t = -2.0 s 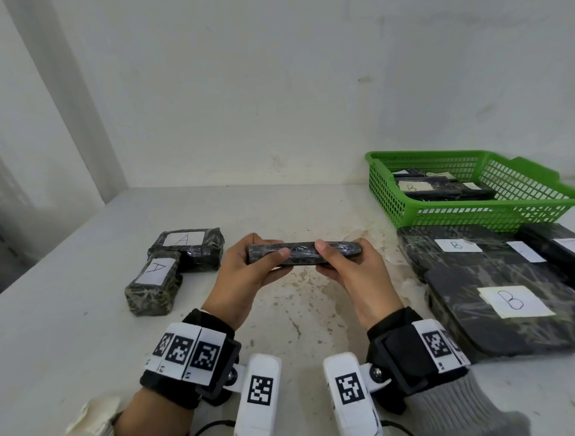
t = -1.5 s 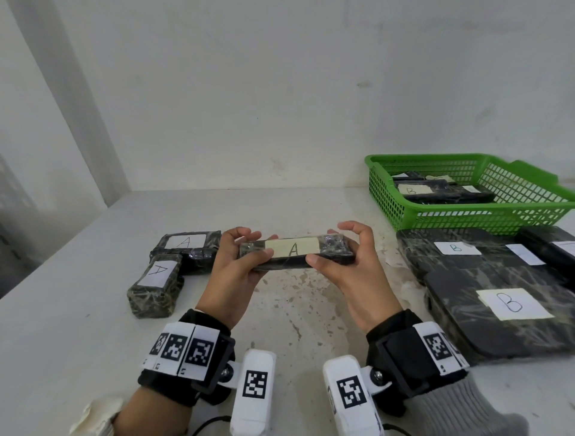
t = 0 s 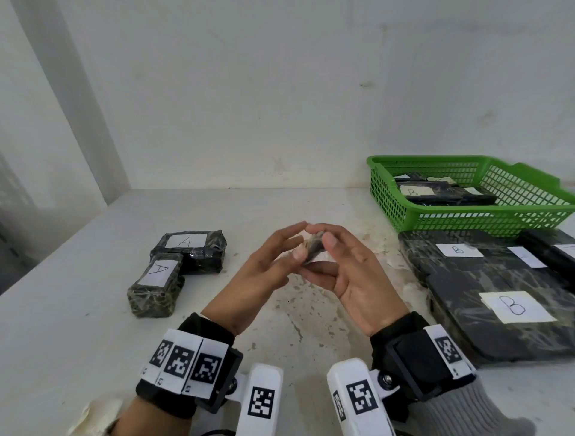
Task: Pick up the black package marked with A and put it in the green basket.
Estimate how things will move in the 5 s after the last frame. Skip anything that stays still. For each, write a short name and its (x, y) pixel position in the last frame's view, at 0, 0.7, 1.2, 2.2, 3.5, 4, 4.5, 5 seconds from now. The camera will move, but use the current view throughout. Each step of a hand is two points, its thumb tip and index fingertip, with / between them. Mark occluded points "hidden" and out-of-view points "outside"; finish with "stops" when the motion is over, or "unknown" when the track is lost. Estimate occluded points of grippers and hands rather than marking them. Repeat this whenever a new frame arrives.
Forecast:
slim black package with cream A label: (313, 247) (310, 256) (308, 255) (308, 252) (309, 254) (312, 256) (302, 248) (290, 236)
left hand: (303, 250)/(316, 229) (300, 249)/(310, 248) (299, 249)/(310, 248) (305, 268)/(274, 217) (295, 254)/(304, 247) (297, 256)/(306, 247) (293, 244)/(290, 236) (248, 226)/(254, 239)
right hand: (325, 233)/(307, 229) (317, 243)/(318, 250) (317, 248)/(317, 250) (321, 250)/(332, 250) (320, 247)/(310, 247) (318, 245)/(311, 249) (322, 237)/(311, 223) (332, 244)/(330, 230)

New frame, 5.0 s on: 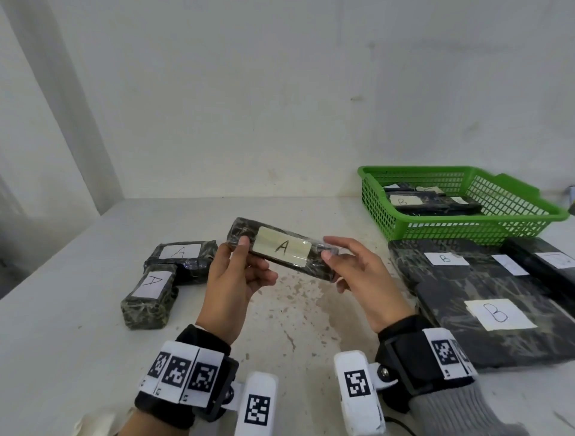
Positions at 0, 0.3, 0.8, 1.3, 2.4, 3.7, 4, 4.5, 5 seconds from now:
slim black package with cream A label: (283, 248) (295, 236) (451, 152) (444, 199) (421, 216) stops
thick wide black package with white A label: (183, 260) (183, 260) (183, 260) hidden hidden (198, 244) (244, 230) (285, 249) (289, 266)
left hand: (242, 238)/(248, 251) (254, 237)/(266, 242) (394, 181)/(388, 189) (400, 209)/(381, 186) (400, 209)/(380, 189) (172, 238)/(172, 243) (223, 221)/(208, 215) (258, 233)/(252, 231) (263, 245)/(268, 238)
right hand: (324, 255)/(322, 241) (344, 234)/(348, 229) (487, 157)/(496, 153) (470, 198)/(476, 192) (455, 203)/(458, 205) (225, 244)/(225, 247) (274, 232)/(271, 232) (316, 248)/(311, 233) (308, 246)/(296, 248)

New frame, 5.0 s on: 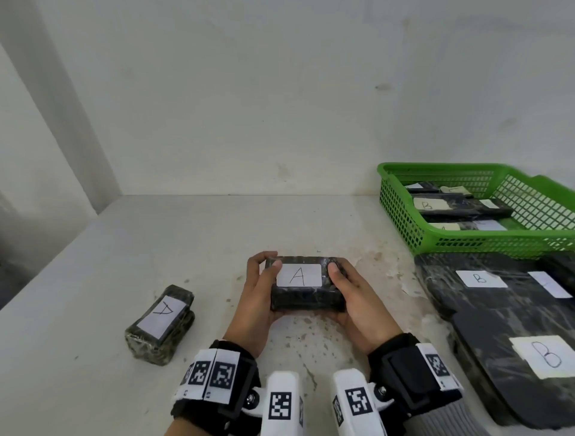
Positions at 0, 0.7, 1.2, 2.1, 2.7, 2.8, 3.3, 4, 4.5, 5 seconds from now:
thick wide black package with white A label: (305, 282) (306, 288) (310, 290) (303, 279) (304, 266) (307, 265) (307, 268) (303, 274) (309, 279) (309, 284)
left hand: (278, 263)/(283, 254) (286, 268)/(288, 275) (296, 278)/(295, 274) (295, 285)/(286, 261) (284, 276)/(282, 261) (286, 275)/(284, 260) (289, 261)/(284, 247) (278, 262)/(286, 264) (285, 266)/(288, 274) (296, 273)/(287, 280)
right hand: (327, 264)/(314, 264) (317, 264)/(315, 275) (319, 271)/(319, 273) (318, 279)/(322, 251) (324, 271)/(330, 246) (326, 274)/(330, 248) (321, 282)/(325, 253) (337, 256)/(323, 245) (337, 259)/(326, 262) (321, 266)/(324, 274)

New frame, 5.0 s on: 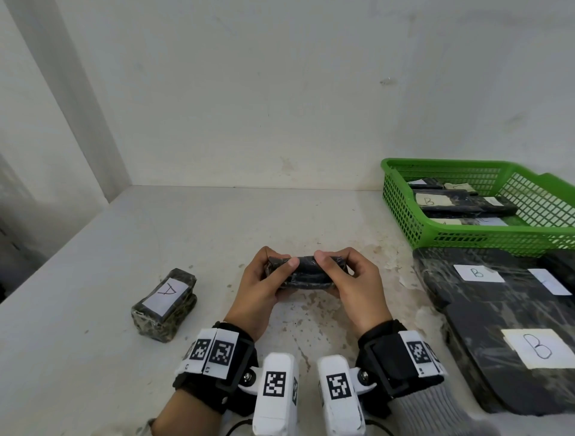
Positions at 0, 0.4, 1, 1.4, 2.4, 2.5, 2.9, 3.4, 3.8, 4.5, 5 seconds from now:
thick wide black package with white A label: (306, 271) (307, 273) (306, 264) (304, 261) (305, 266) (304, 267) (309, 270) (310, 273) (304, 271) (306, 261) (306, 259)
left hand: (294, 261)/(285, 267) (303, 263)/(289, 269) (296, 256)/(289, 255) (289, 256)/(279, 237) (284, 251)/(288, 239) (284, 250)/(288, 251) (294, 256)/(294, 255) (291, 254)/(297, 257) (294, 261)/(293, 253) (297, 270)/(294, 247) (291, 273)/(286, 240)
right hand: (318, 255)/(322, 263) (314, 258)/(322, 263) (319, 258)/(320, 253) (324, 255)/(321, 239) (325, 251)/(317, 243) (325, 249)/(316, 242) (330, 243)/(326, 248) (311, 256)/(324, 254) (307, 264)/(315, 249) (327, 257)/(323, 234) (326, 258)/(327, 236)

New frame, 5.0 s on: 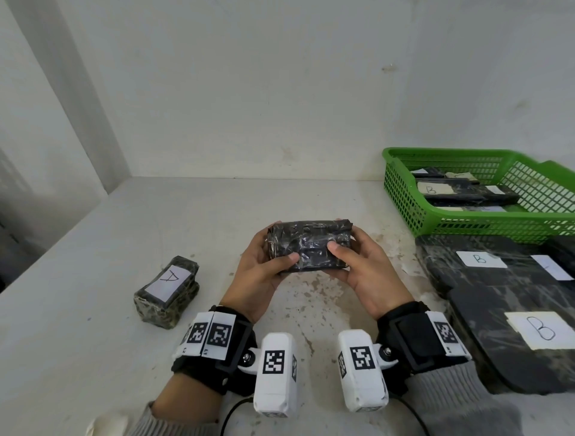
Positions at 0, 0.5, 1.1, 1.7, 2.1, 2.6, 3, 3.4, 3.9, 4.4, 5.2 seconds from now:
thick wide black package with white A label: (309, 245) (309, 245) (307, 250) (315, 259) (316, 256) (314, 255) (312, 245) (317, 246) (314, 247) (311, 249) (321, 247)
left hand: (295, 258)/(289, 227) (288, 241)/(295, 233) (282, 241)/(290, 236) (300, 252)/(300, 244) (301, 255)/(302, 247) (301, 257)/(299, 244) (297, 251)/(288, 222) (293, 247)/(292, 227) (308, 246)/(313, 235) (301, 240)/(311, 235) (308, 249)/(312, 234)
right hand: (329, 244)/(329, 223) (328, 253)/(330, 216) (329, 237)/(322, 233) (322, 244)/(333, 255) (321, 244)/(334, 251) (315, 248)/(329, 249) (334, 233)/(336, 219) (355, 214)/(323, 212) (332, 226)/(309, 216) (328, 228)/(308, 233) (338, 223)/(314, 234)

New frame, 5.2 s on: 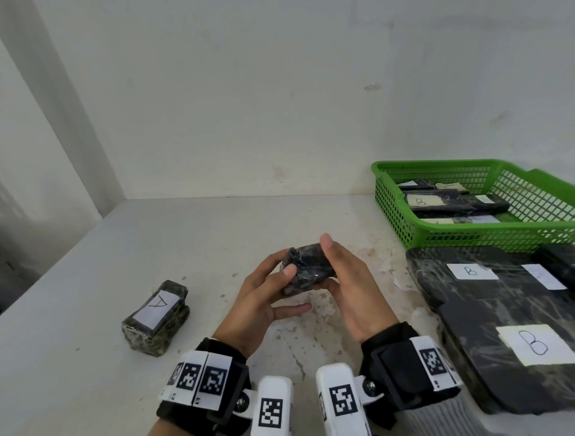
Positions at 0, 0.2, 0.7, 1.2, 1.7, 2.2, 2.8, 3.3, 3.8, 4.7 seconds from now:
thick wide black package with white A label: (308, 267) (307, 266) (309, 268) (293, 260) (290, 262) (288, 258) (291, 262) (294, 266) (297, 268) (301, 257)
left hand: (295, 270)/(301, 253) (299, 272)/(301, 252) (301, 277)/(305, 256) (301, 302)/(267, 231) (286, 278)/(274, 244) (271, 257)/(282, 244) (280, 263)/(284, 256) (286, 266)/(284, 259) (286, 266)/(281, 266) (279, 243)/(293, 247)
right hand: (323, 243)/(302, 253) (316, 247)/(303, 257) (304, 249)/(298, 253) (320, 245)/(300, 252) (303, 259)/(313, 226) (295, 272)/(300, 240) (304, 253)/(288, 251) (310, 250)/(292, 255) (304, 243)/(293, 255) (318, 245)/(309, 228)

